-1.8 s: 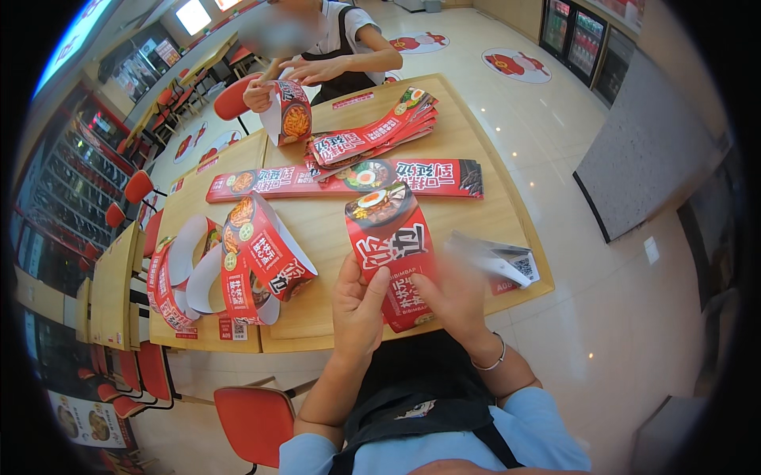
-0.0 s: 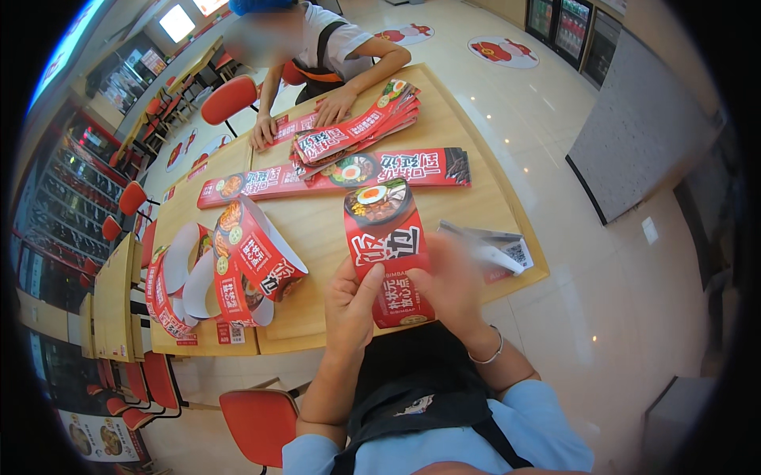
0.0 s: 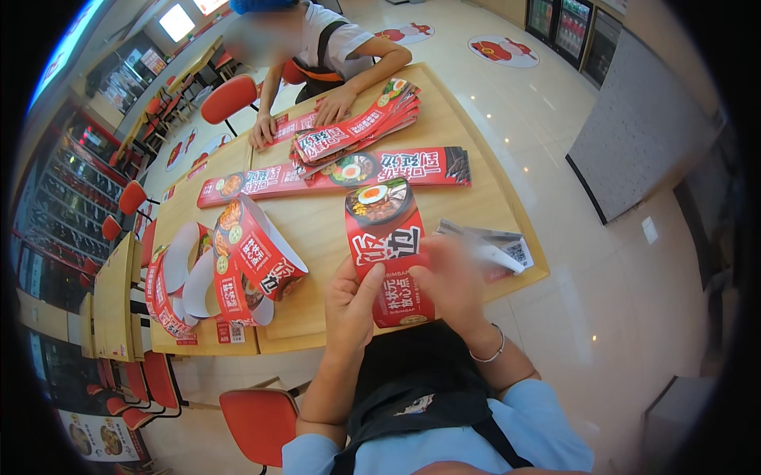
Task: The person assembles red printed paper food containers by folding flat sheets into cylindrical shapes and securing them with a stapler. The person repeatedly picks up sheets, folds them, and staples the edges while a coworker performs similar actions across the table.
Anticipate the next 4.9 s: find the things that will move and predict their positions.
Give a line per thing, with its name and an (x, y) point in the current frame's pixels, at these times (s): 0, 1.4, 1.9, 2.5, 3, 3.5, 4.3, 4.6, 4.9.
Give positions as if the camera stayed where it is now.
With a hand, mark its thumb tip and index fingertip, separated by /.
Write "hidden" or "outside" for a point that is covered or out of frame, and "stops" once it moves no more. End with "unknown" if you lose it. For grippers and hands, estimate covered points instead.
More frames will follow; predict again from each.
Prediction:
white stapler: (487, 249) (487, 249) (487, 249) (468, 242) (468, 269) (437, 288) (422, 301) stops
left hand: (379, 266)/(383, 246) (382, 269)/(385, 248) (396, 275)/(400, 263) (373, 272)/(374, 262) (366, 270)/(368, 261) (366, 286)/(362, 278) (380, 292)/(380, 285) stops
right hand: (410, 267)/(418, 247) (402, 270)/(407, 256) (409, 268)/(416, 261) (463, 260)/(473, 230) (475, 278)/(473, 245) (454, 285)/(447, 256) (421, 315)/(431, 270) (421, 317)/(433, 273) (421, 318)/(436, 277)

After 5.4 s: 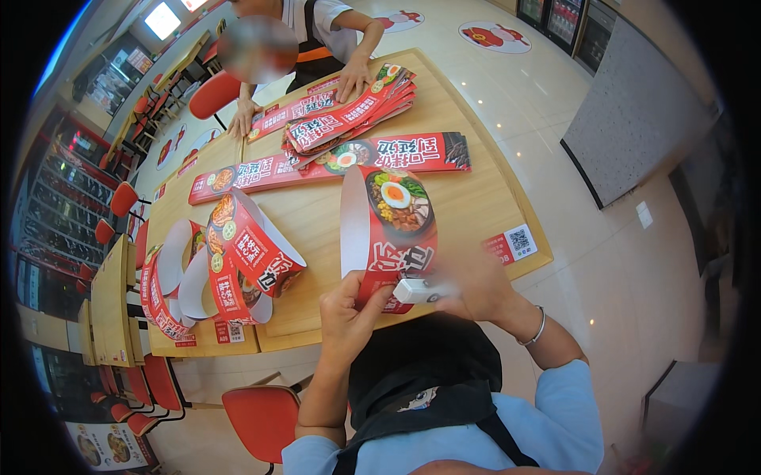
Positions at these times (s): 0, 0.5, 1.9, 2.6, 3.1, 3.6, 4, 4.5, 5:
red printed paper sleeve: (390, 239) (387, 239) (175, 263) (275, 109) stops
white stapler: (430, 290) (434, 278) (480, 233) stops
red printed paper sleeve: (332, 159) (332, 159) (332, 159) (327, 161) (333, 189) (382, 235) (461, 298) (426, 323) (415, 343)
left hand: (389, 287)/(382, 278) (393, 288)/(385, 269) (181, 260)/(165, 241) (386, 308)/(383, 291) (362, 239)/(376, 224) (413, 249)/(414, 219) (221, 244)/(226, 227) (390, 321)/(373, 318) (404, 333)/(399, 295)
right hand: (429, 308)/(441, 265) (429, 293)/(441, 259) (435, 173)/(430, 155) (431, 165)/(434, 161) (441, 214)/(446, 212) (452, 274)/(456, 249) (582, 242)/(573, 234) (447, 289)/(436, 281) (423, 335)/(414, 320)

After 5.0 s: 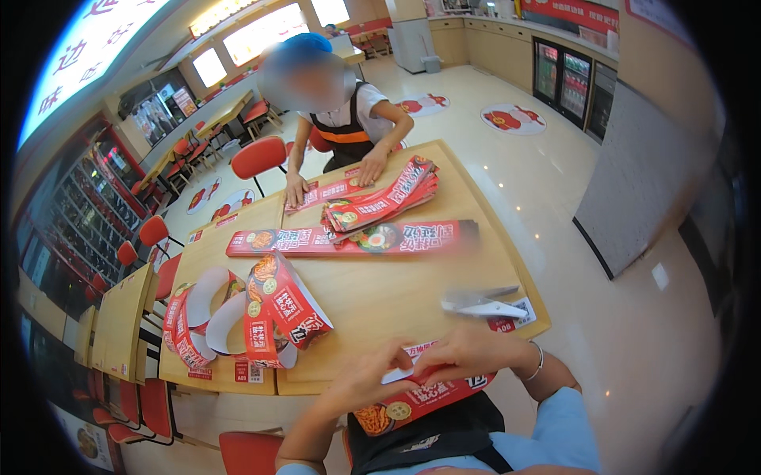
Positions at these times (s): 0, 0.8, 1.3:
red printed paper sleeve: (422, 394) (387, 322) (384, 318)
left hand: (413, 383)/(411, 352) (393, 353)/(385, 328) (369, 336)/(371, 312)
right hand: (429, 382)/(422, 370) (399, 336)/(410, 309) (394, 337)/(403, 332)

